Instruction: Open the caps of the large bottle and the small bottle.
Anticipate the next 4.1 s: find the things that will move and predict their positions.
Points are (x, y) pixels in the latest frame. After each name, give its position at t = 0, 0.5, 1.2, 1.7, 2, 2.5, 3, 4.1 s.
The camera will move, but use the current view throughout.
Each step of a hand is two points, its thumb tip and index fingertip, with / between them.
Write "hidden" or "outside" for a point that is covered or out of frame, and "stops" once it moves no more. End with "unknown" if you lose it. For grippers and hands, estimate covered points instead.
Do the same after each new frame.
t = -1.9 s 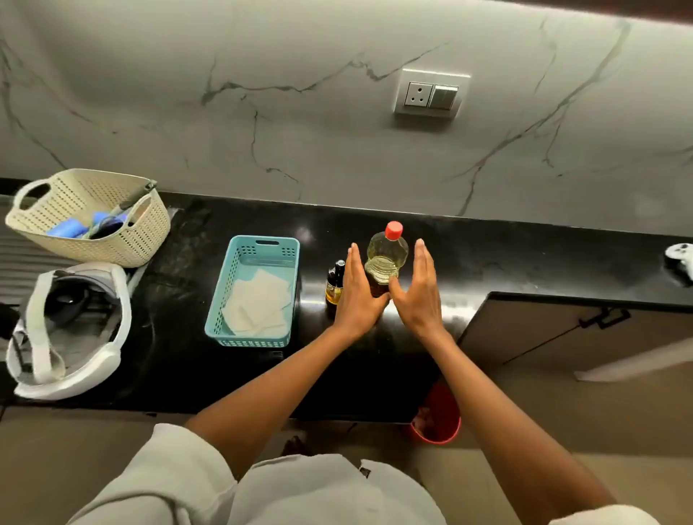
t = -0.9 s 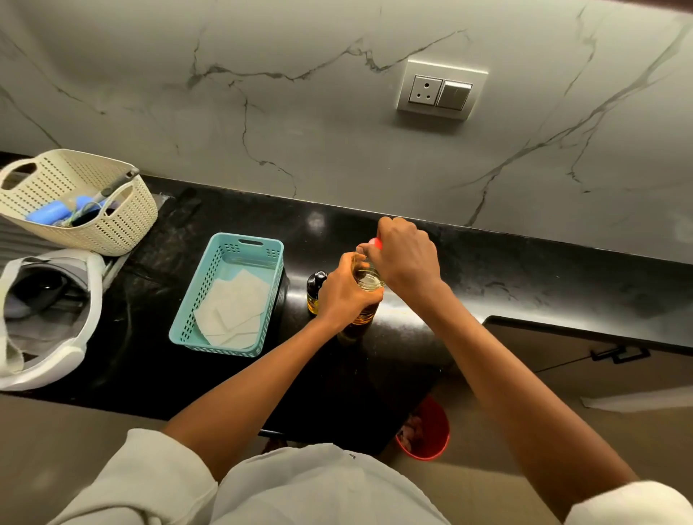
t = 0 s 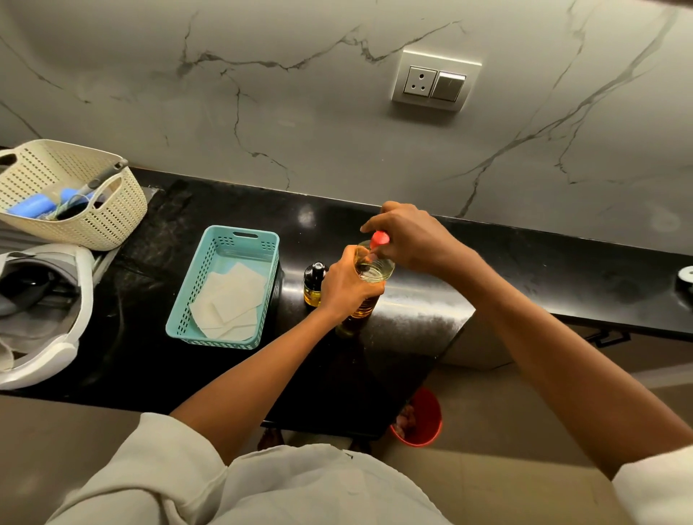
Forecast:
red bottle cap: (380, 238) (378, 239) (398, 240) (369, 360) stops
black spout cap: (315, 273) (315, 273) (315, 273) (315, 273) (315, 273) (315, 273) (311, 270) (343, 366)
left hand: (389, 283)/(367, 254) (390, 286)/(367, 255) (388, 287)/(367, 258) (386, 287)/(365, 258) (387, 288)/(366, 259) (320, 296)/(292, 257) (326, 298)/(310, 269) (328, 298)/(314, 271)
right hand: (367, 244)/(370, 226) (369, 244)/(369, 226) (396, 249)/(403, 239) (363, 368)/(368, 366) (363, 364)/(369, 360) (342, 301)/(346, 298) (316, 269)/(318, 260) (337, 374)/(351, 375)

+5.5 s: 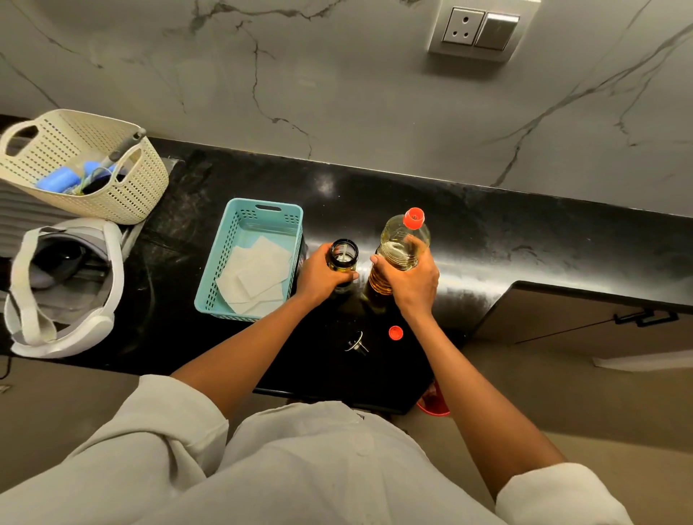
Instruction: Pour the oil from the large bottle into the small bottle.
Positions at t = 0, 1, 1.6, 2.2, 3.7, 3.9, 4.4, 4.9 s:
large plastic oil bottle: (398, 250) (419, 240) (425, 225) (419, 232) (444, 243) stops
small glass oil bottle: (342, 265) (347, 264) (356, 226) (351, 231) (353, 239) stops
left hand: (360, 278)/(339, 252) (362, 278)/(350, 253) (376, 242)/(359, 214) (368, 247)/(351, 219) (368, 255)/(356, 229) stops
right hand: (374, 254)/(406, 238) (396, 243)/(424, 229) (412, 242)/(434, 213) (412, 255)/(427, 223) (419, 262)/(429, 217) stops

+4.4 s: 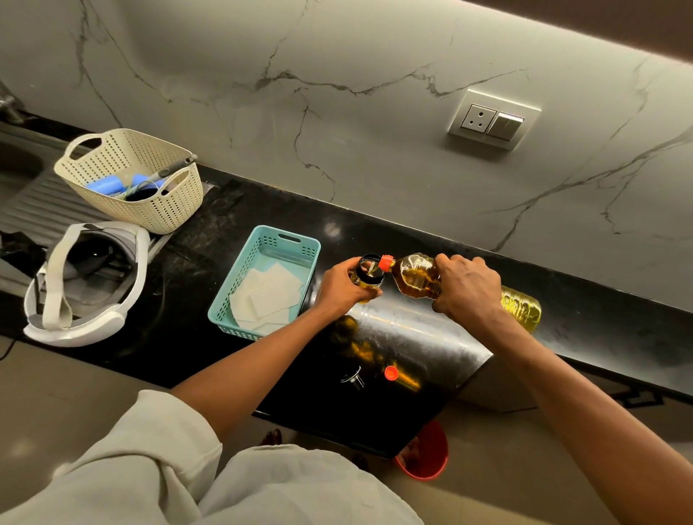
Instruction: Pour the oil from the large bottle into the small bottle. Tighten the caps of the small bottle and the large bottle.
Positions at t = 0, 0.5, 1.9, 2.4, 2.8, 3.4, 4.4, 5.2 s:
large plastic oil bottle: (453, 288) (452, 290) (441, 288) (427, 287) (418, 289) (414, 296) stops
small glass oil bottle: (367, 275) (365, 276) (362, 297) (352, 305) stops
black spout cap: (353, 378) (353, 378) (353, 378) (353, 378) (353, 378) (353, 378) (354, 379) (364, 286)
left hand: (379, 294)/(370, 268) (377, 294)/(368, 267) (375, 316)/(365, 288) (364, 324)/(354, 296) (364, 324)/(355, 295) (364, 325)/(353, 293) (347, 343)/(335, 318) (366, 321)/(352, 288)
right hand: (426, 301)/(439, 264) (429, 305)/(441, 267) (415, 291)/(442, 271) (402, 289)/(426, 277) (394, 288)/(420, 277) (393, 292)/(418, 283) (342, 395)/(359, 376) (366, 292)/(371, 285)

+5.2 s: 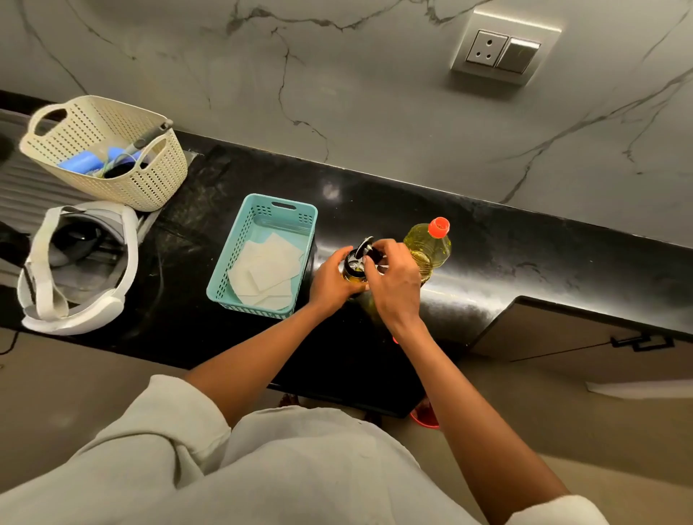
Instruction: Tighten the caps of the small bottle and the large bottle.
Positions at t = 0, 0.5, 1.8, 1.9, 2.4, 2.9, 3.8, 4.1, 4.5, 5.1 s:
large plastic oil bottle: (426, 252) (426, 252) (426, 252) (426, 252) (426, 252) (424, 266) (422, 263) stops
red bottle cap: (395, 340) (395, 340) (401, 336) (403, 333) (480, 249) (441, 224) stops
left hand: (370, 287)/(354, 254) (369, 282)/(357, 259) (376, 339)/(373, 307) (376, 339)/(373, 306) (430, 290)/(406, 242) (453, 257)/(441, 227) (460, 260)/(440, 224) (460, 258)/(440, 225) (461, 258)/(440, 223) (452, 261)/(434, 223)
right hand: (369, 258)/(373, 250) (364, 257)/(364, 248) (398, 337)/(404, 318) (403, 334)/(403, 324) (486, 247)/(488, 241) (441, 223)/(446, 215) (433, 218)/(441, 208) (440, 226)/(442, 217) (437, 223)/(440, 211) (439, 223)/(447, 222)

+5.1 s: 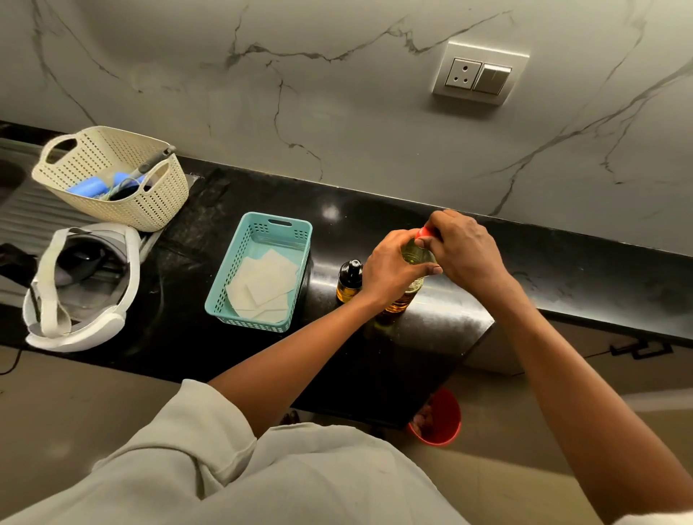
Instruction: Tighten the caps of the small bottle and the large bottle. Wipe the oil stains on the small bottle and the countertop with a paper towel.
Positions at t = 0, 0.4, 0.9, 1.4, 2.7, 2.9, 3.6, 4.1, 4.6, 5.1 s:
white paper towel: (269, 277) (269, 277) (266, 269) (269, 280) (350, 308) (370, 295) (360, 258) (364, 259) (362, 267) (360, 261)
left hand: (439, 269)/(421, 233) (419, 280)/(381, 231) (268, 286)/(250, 266) (256, 274)/(254, 272) (353, 303)/(357, 299) (349, 303)/(341, 275) (351, 283)/(356, 257) (344, 288)/(347, 263) (343, 288)/(348, 260) (347, 278)/(345, 265)
right hand: (424, 233)/(432, 231) (427, 226)/(432, 225) (275, 280)/(268, 272) (275, 282)/(264, 271) (357, 307)/(358, 302) (382, 300)/(382, 301) (357, 281)/(366, 261) (349, 277)/(367, 263) (338, 291)/(362, 274) (343, 280)/(364, 266)

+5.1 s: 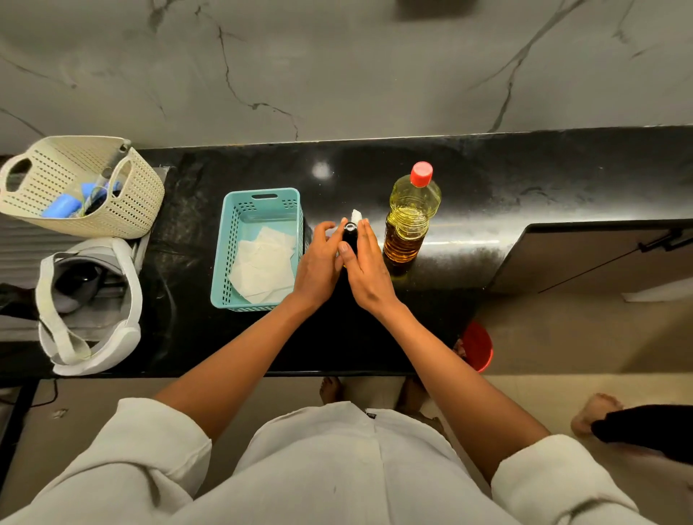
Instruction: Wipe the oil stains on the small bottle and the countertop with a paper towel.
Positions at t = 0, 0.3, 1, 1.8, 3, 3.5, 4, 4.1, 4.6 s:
white paper towel: (356, 218) (355, 216) (351, 211) (358, 218) (374, 245) (371, 247) (366, 252) (365, 246) (371, 259)
right hand: (342, 243)/(362, 222) (337, 246)/(360, 223) (344, 231)/(360, 216) (336, 245)/(361, 224) (358, 240)/(366, 239) (357, 246)/(365, 239) (343, 255)/(359, 246) (341, 253)/(359, 240) (349, 254)/(364, 248)

